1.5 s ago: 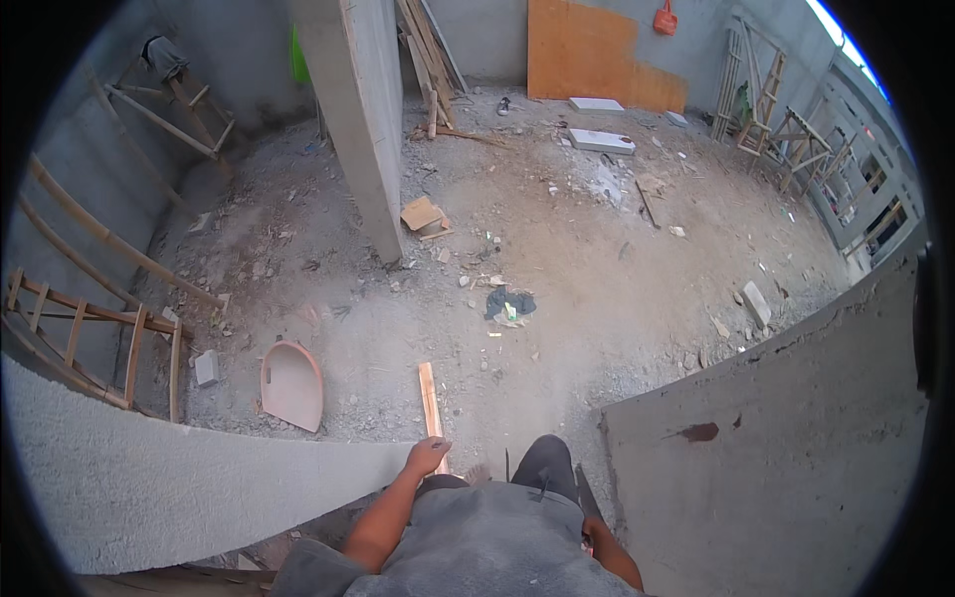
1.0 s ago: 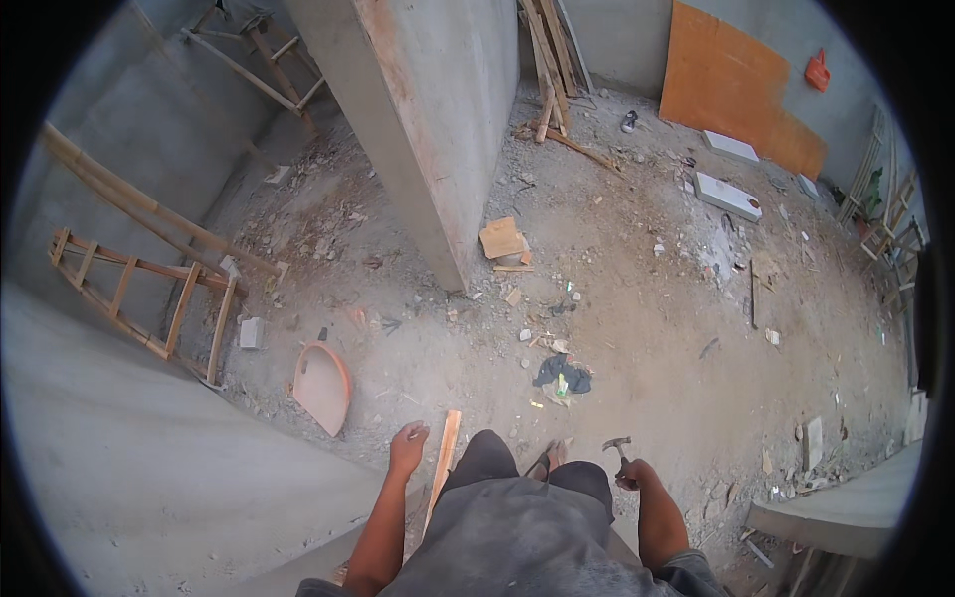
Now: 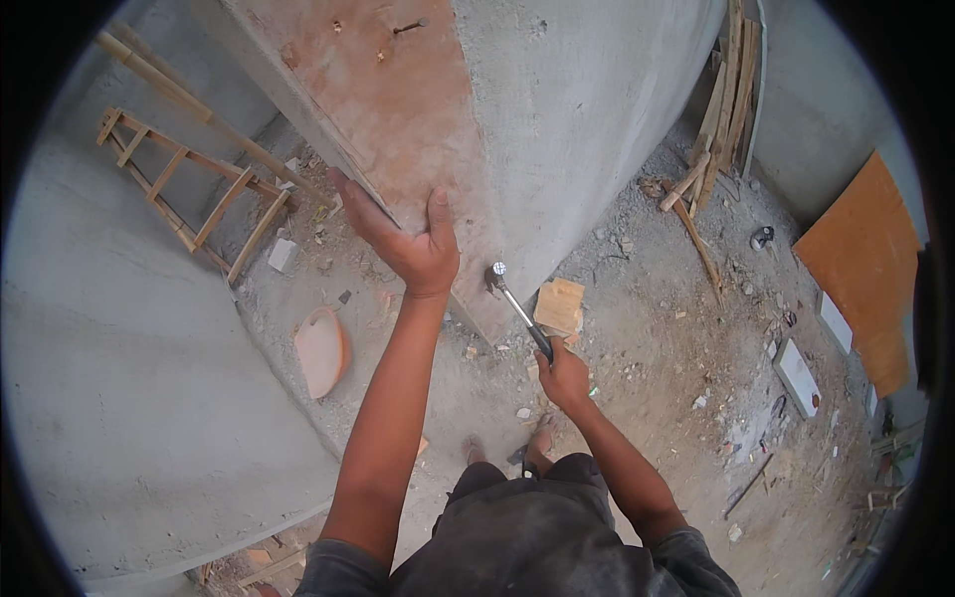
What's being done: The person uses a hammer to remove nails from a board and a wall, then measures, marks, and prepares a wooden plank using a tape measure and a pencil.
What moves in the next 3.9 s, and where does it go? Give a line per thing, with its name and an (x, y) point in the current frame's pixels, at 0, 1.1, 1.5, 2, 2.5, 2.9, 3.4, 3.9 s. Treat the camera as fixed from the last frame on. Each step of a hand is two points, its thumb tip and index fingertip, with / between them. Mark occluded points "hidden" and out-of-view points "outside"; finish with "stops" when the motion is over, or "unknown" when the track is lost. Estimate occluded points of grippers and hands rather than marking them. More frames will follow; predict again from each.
claw hammer with black grip: (522, 316) (574, 325) (520, 350) (511, 358) (513, 359) (532, 360) (504, 322) (583, 233)
left hand: (446, 190)/(343, 177) (445, 193)/(365, 170) (354, 227)/(277, 229) (347, 242)/(257, 213) (359, 224)/(282, 220) (371, 227)/(287, 226) (387, 228)/(313, 231) (422, 217)/(369, 189)
right hand: (537, 353)/(549, 344) (583, 368)/(598, 368) (527, 378)/(537, 376) (525, 372)/(529, 368) (532, 382)/(537, 383) (564, 374)/(564, 374) (520, 343)/(530, 344) (635, 317)/(638, 287)

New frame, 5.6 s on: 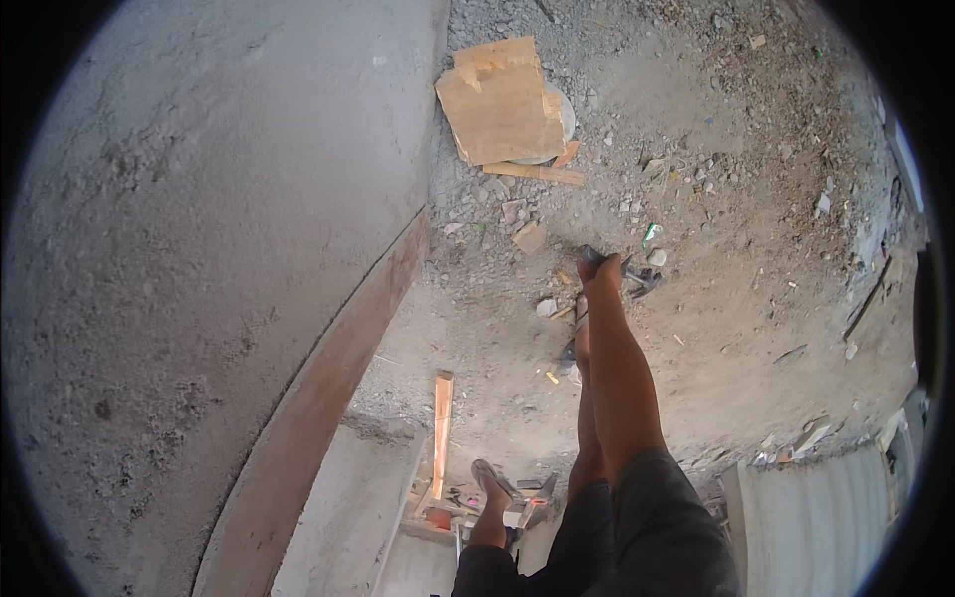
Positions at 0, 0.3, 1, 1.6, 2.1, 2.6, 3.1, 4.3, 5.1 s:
claw hammer with black grip: (594, 257) (627, 305) hidden hidden hidden hidden hidden hidden hidden
right hand: (618, 253)/(603, 253) (612, 352)/(616, 349) unknown

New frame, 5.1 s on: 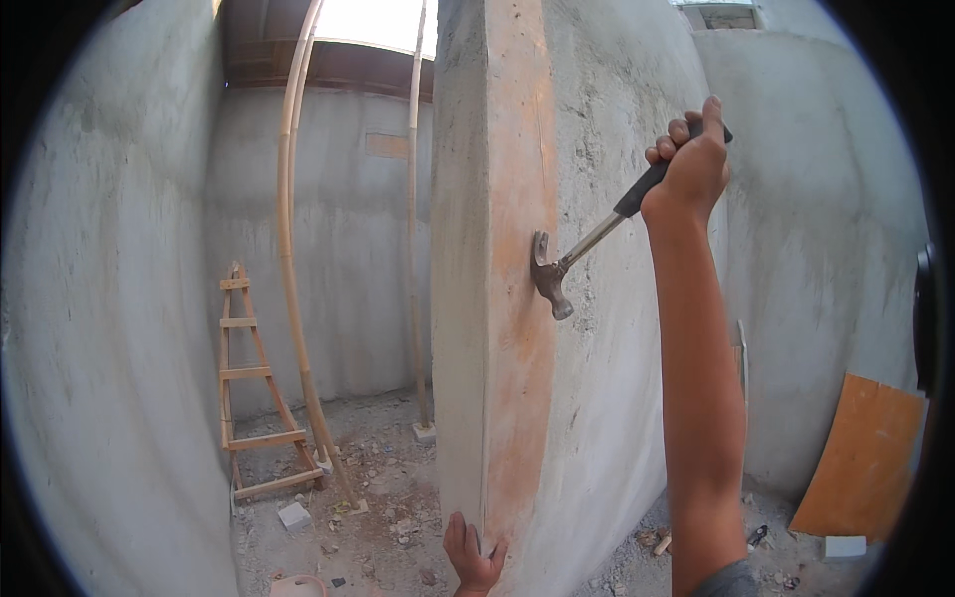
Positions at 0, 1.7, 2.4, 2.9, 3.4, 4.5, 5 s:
claw hammer with black grip: (609, 225) (620, 324) (714, 323) (600, 346) (692, 259) (704, 60) (650, 66)
metal nail: (539, 248) (543, 250) (622, 288) hidden hidden hidden hidden
right hand: (714, 109)/(686, 124) (802, 397)/(756, 430) (885, 284)/(862, 340) (665, 226)/(653, 274) (689, 160)/(726, 183) outside outside

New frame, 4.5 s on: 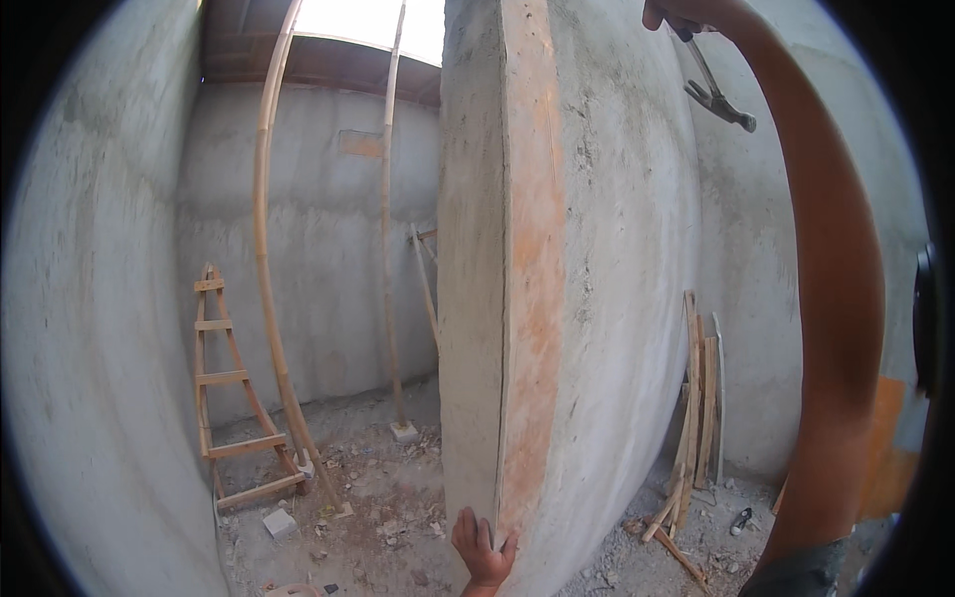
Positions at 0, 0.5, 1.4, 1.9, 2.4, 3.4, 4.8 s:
claw hammer with black grip: (704, 70) (645, 70) (564, 6) (592, 12) (635, 64) outside outside
metal nail: (527, 13) (527, 13) (527, 13) (527, 13) (557, 14) hidden hidden
left hand: (514, 533)/(479, 518) (502, 534)/(469, 518) (506, 542)/(473, 527) (509, 540)/(474, 524) (504, 539)/(471, 523) (538, 567)/(495, 546) (578, 586)/outside
right hand: outside outside outside outside (734, 64)/(718, 80) outside outside

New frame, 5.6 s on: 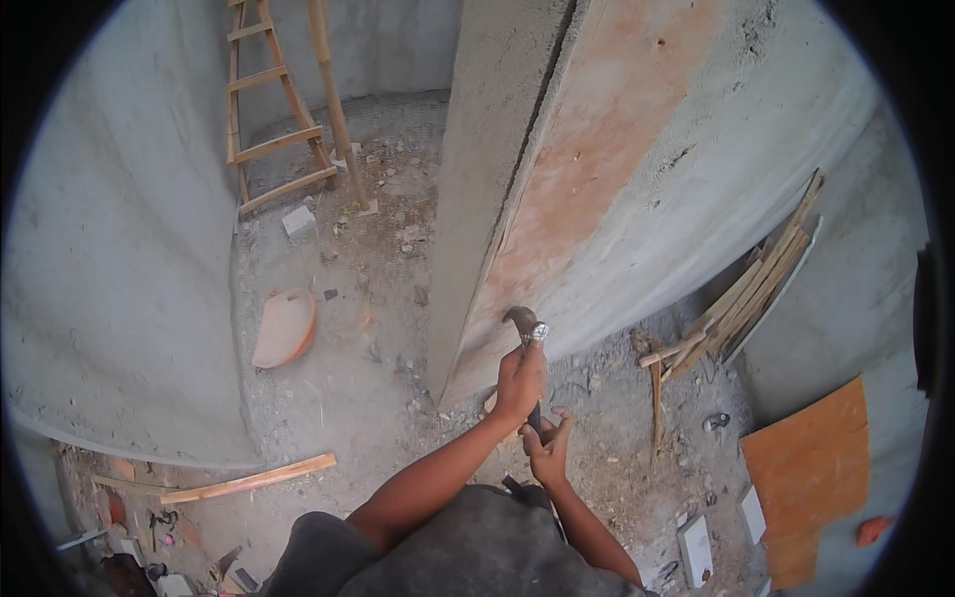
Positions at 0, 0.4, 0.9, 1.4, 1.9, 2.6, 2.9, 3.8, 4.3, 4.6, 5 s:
claw hammer with black grip: (533, 376) (545, 386) (581, 373) (621, 376) (597, 409) (625, 461) (610, 461) (594, 460) (601, 499) (530, 595) outside
long reddish plywood strip: (589, 164) (589, 164) (589, 164) (574, 198) (543, 223) (551, 398) (331, 566) (400, 369) (536, 234) (521, 240) (505, 246)
left hand: (534, 339)/(531, 369) (546, 330)/(547, 370) (577, 317)/(594, 327) (523, 352)/(472, 321) (517, 324)/(471, 300) (540, 441)/(507, 432) (429, 550)/(385, 511) (485, 415)/(408, 394) (518, 273)/(438, 265) unknown
right hand: (532, 426)/(536, 426) (581, 435)/(568, 465) (634, 430)/(599, 435) (576, 446)/(585, 433) (583, 399)/(586, 414) (638, 470)/(632, 468) (608, 476)/(607, 478) (592, 470)/(598, 473) (583, 501)/(585, 505) (528, 594)/(521, 595) outside

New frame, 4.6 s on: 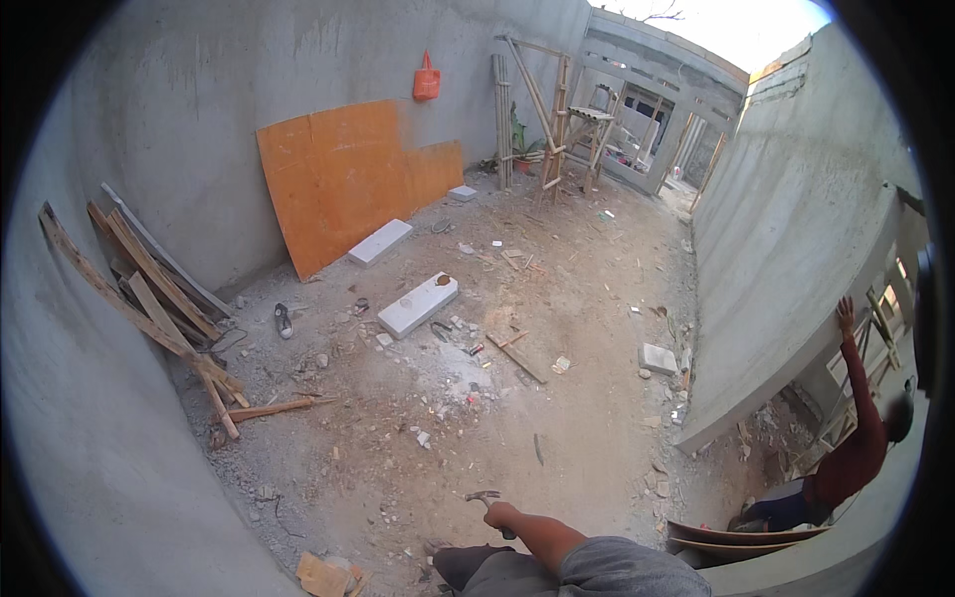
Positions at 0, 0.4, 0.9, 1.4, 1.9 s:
claw hammer with black grip: (492, 512) (536, 545) (466, 549) (531, 586) outside
right hand: (491, 517)/(496, 519) (536, 551)/(539, 554) (468, 554)/(476, 559) (531, 594)/(537, 595) outside

